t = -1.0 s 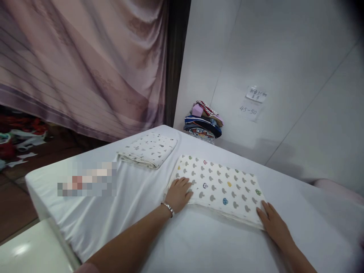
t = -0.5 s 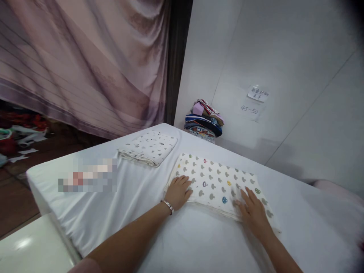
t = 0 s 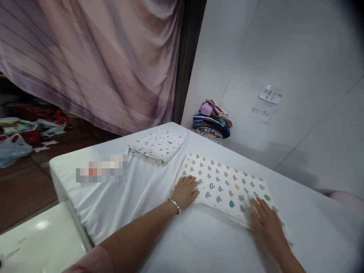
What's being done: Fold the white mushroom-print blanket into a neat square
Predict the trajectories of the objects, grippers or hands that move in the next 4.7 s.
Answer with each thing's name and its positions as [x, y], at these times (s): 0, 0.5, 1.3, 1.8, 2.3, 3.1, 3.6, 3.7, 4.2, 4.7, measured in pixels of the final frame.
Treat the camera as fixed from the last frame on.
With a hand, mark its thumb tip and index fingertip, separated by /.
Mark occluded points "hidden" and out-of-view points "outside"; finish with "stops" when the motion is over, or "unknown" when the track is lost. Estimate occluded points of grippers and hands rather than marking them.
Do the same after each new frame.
left hand: [197, 192]/[199, 185] [197, 191]/[199, 185] [196, 191]/[198, 184] [185, 181]/[186, 171] [184, 180]/[183, 170] [185, 179]/[181, 169] [184, 179]/[182, 169] [184, 179]/[182, 169] [185, 180]/[182, 168] [184, 179]/[179, 167]
right hand: [252, 213]/[252, 201] [260, 218]/[260, 208] [221, 217]/[221, 200] [222, 217]/[222, 201] [224, 213]/[224, 199] [231, 201]/[229, 190] [240, 204]/[240, 195] [225, 211]/[225, 198] [222, 212]/[221, 198] [222, 207]/[220, 197]

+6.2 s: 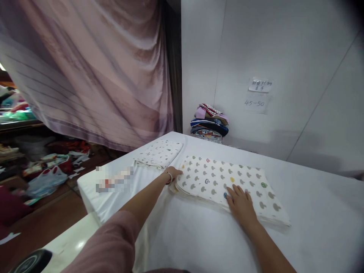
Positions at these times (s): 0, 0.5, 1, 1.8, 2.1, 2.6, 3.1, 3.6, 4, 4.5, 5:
white mushroom-print blanket: [225, 182] [227, 182] [231, 182] [244, 184] [245, 185] [247, 186] [237, 181] [227, 181] [229, 179] stops
right hand: [228, 196]/[227, 189] [228, 196]/[227, 189] [234, 187]/[232, 180] [271, 183]/[269, 180] [271, 187]/[276, 179] [278, 194]/[278, 187] [258, 196]/[257, 194] [245, 193]/[248, 196] [229, 204]/[227, 190] [236, 201]/[227, 193] [239, 204]/[227, 197]

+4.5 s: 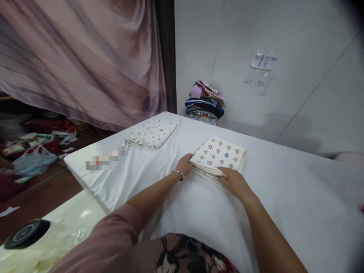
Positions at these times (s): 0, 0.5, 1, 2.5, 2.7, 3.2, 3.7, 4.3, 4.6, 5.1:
left hand: [192, 163]/[196, 156] [192, 165]/[195, 157] [190, 164]/[198, 155] [225, 178]/[231, 170] [225, 179]/[232, 172] [225, 178]/[232, 172] [225, 178]/[231, 171] [227, 178]/[231, 171] [227, 179]/[230, 172] [207, 162]/[205, 152]
right hand: [224, 177]/[216, 170] [227, 179]/[217, 173] [223, 179]/[216, 178] [245, 151]/[241, 145] [248, 155]/[243, 151] [249, 154]/[245, 150] [246, 153]/[243, 150] [226, 155]/[230, 149] [227, 164]/[228, 158] [215, 183]/[216, 172]

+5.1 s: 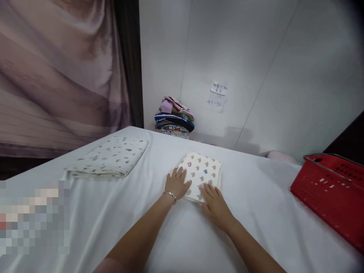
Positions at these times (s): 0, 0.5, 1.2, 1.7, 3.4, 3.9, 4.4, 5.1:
white mushroom-print blanket: [198, 176] [198, 176] [198, 176] [198, 176] [201, 139] [189, 186] [189, 186] [218, 193]
left hand: [190, 181]/[185, 171] [183, 179]/[179, 170] [183, 182]/[180, 172] [184, 182]/[181, 172] [174, 144]/[177, 132] [170, 214]/[177, 204] [165, 187]/[163, 181] [193, 181]/[189, 177]
right hand: [202, 204]/[201, 190] [189, 177]/[191, 167] [187, 162]/[190, 155] [185, 162]/[187, 156] unknown

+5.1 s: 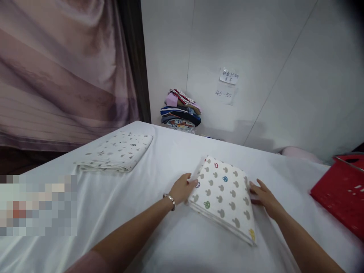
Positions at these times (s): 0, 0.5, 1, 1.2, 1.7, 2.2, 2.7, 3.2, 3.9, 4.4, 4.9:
white mushroom-print blanket: [223, 193] [229, 195] [231, 191] [231, 191] [230, 192] [231, 192] [230, 192] [230, 191] [222, 183] stops
left hand: [195, 180]/[192, 175] [210, 201]/[209, 201] [201, 172]/[201, 166] [200, 176]/[201, 164] [197, 170]/[202, 167] [198, 172]/[204, 165] [195, 173]/[201, 166] [222, 216]/[225, 201] [186, 197]/[200, 191] [213, 205]/[215, 201] [212, 206]/[216, 203]
right hand: [250, 181]/[257, 178] [238, 173]/[237, 166] [218, 217]/[216, 200] [223, 214]/[218, 201] [225, 216]/[219, 208] [220, 225]/[213, 211] [223, 239]/[214, 220] [267, 224]/[259, 211] [257, 224]/[251, 207] [258, 220]/[251, 210] [263, 219]/[254, 214]

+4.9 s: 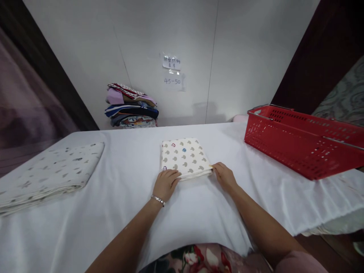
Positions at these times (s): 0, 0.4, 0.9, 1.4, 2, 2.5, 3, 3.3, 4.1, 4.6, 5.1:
left hand: [178, 178]/[181, 175] [180, 180]/[181, 174] [179, 180]/[181, 174] [179, 177]/[181, 174] [180, 176]/[181, 174] [187, 175]/[188, 172] [187, 174]/[187, 174] [190, 176]/[195, 175] [200, 175]/[201, 176] stops
right hand: [215, 169]/[210, 169] [214, 173]/[209, 169] [214, 171]/[210, 172] [212, 172]/[207, 167] [207, 175]/[204, 166] [207, 171]/[204, 166] [207, 170]/[204, 170] [207, 170]/[204, 169] [206, 171]/[203, 170] [214, 174]/[211, 169] [214, 174]/[210, 171]

